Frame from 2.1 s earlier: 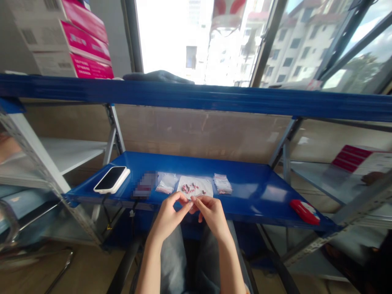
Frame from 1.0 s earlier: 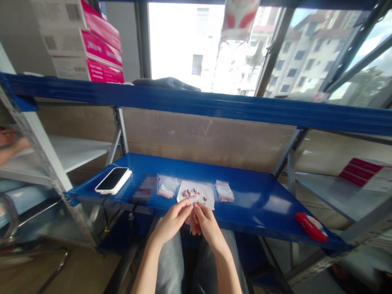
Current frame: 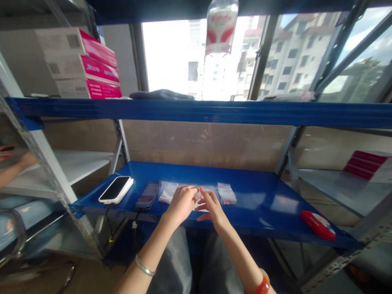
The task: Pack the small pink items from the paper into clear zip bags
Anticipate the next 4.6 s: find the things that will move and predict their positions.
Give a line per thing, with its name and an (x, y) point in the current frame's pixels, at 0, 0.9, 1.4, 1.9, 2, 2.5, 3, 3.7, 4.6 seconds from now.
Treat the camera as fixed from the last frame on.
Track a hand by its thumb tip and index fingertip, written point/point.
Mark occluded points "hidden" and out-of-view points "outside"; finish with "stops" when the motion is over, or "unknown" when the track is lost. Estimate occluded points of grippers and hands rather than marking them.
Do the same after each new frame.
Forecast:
small clear zip bag: (197, 201) (201, 180) (211, 180) (221, 180) (222, 182) (227, 186) (219, 184) (200, 178) (195, 179)
right hand: (200, 188)/(199, 196) (189, 184)/(212, 171) unknown

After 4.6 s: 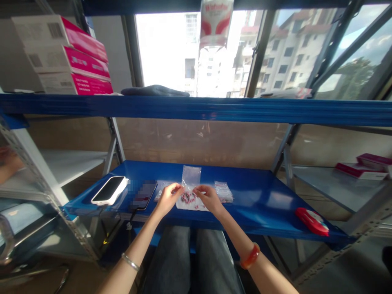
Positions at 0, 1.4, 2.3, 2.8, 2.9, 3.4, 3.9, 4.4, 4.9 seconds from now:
small clear zip bag: (191, 178) (172, 174) (167, 190) stops
small clear zip bag: (224, 192) (224, 192) (224, 192) (224, 192) (224, 192) (224, 192) (227, 195) (229, 206) (205, 214)
left hand: (185, 188)/(184, 191) (173, 182)/(172, 185) (164, 195)/(162, 190) (164, 194)/(161, 191) (165, 189)/(161, 188) (193, 192)/(193, 192) (202, 195)/(203, 195) (210, 200)/(209, 195) (206, 202)/(208, 198)
right hand: (194, 190)/(193, 194) (173, 183)/(172, 186) (171, 196)/(172, 194) (171, 194)/(171, 196) (176, 189)/(175, 190) (222, 194)/(224, 194) (232, 198)/(230, 193) (236, 204)/(238, 201) (211, 206)/(212, 208)

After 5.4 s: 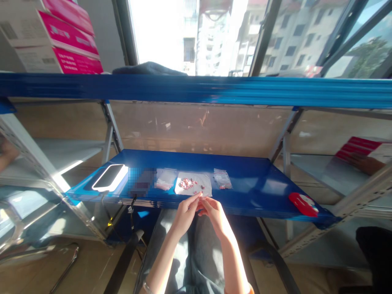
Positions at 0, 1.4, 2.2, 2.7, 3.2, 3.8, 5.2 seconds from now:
small clear zip bag: (202, 204) (188, 221) (191, 232) (194, 225) (194, 220) (197, 204) (211, 172)
left hand: (200, 198)/(204, 193) (186, 206)/(184, 216) (191, 214)/(190, 223) unknown
right hand: (201, 195)/(195, 202) (184, 211)/(184, 224) (187, 218)/(190, 232) (196, 226)/(201, 234) (198, 212)/(200, 223) unknown

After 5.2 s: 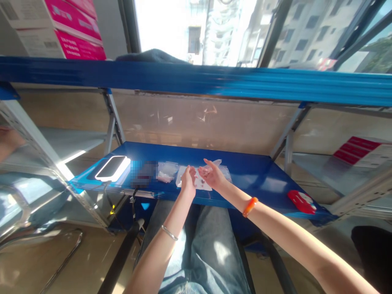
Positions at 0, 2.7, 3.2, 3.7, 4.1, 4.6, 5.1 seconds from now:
small clear zip bag: (213, 166) (222, 173) (217, 157) (197, 143) (189, 139) (189, 150) (192, 161)
left hand: (191, 166)/(199, 165) (205, 169)/(208, 172) (208, 167)/(208, 171) (190, 162)/(188, 163) (184, 163)/(185, 167) (184, 171)/(184, 175) (187, 177)/(188, 181)
right hand: (204, 160)/(203, 162) (214, 170)/(216, 171) (211, 164)/(206, 162) (197, 161)/(200, 163) (194, 159)/(194, 163) (194, 170)/(194, 174) (194, 179)/(194, 183)

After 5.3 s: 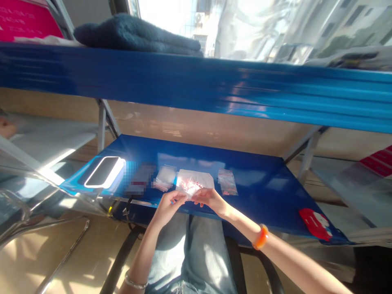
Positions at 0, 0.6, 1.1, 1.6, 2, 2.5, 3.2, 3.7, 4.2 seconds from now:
small clear zip bag: (191, 190) (188, 197) (167, 184) (166, 177) (169, 180) (162, 180) stops
small clear zip bag: (228, 182) (228, 182) (228, 182) (228, 182) (228, 182) (228, 182) (228, 184) (231, 183) (209, 206)
left hand: (187, 197)/(188, 198) (186, 200)/(186, 201) (167, 172)/(165, 164) (165, 164)/(168, 160) (172, 175)/(175, 167) (169, 174)/(173, 167) (175, 172)/(176, 168) (213, 181)/(207, 186) (209, 195)/(196, 196)
right hand: (192, 198)/(192, 201) (188, 203)/(188, 204) (175, 189)/(175, 194) (170, 181)/(173, 189) (166, 178)/(167, 184) (212, 179)/(212, 179) (227, 179)/(222, 177) (235, 186)/(239, 184) (211, 197)/(206, 193)

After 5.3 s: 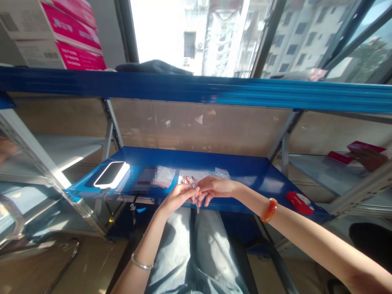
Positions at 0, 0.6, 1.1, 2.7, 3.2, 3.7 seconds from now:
small clear zip bag: (197, 197) (195, 194) (196, 187) (201, 169) (220, 170) (221, 175)
left hand: (200, 189)/(198, 198) (187, 190)/(185, 198) (191, 184)/(198, 178) unknown
right hand: (197, 192)/(194, 200) (197, 194)/(202, 199) (195, 184)/(197, 192) (194, 174)/(197, 169) (210, 172)/(211, 172) (213, 174)/(212, 174)

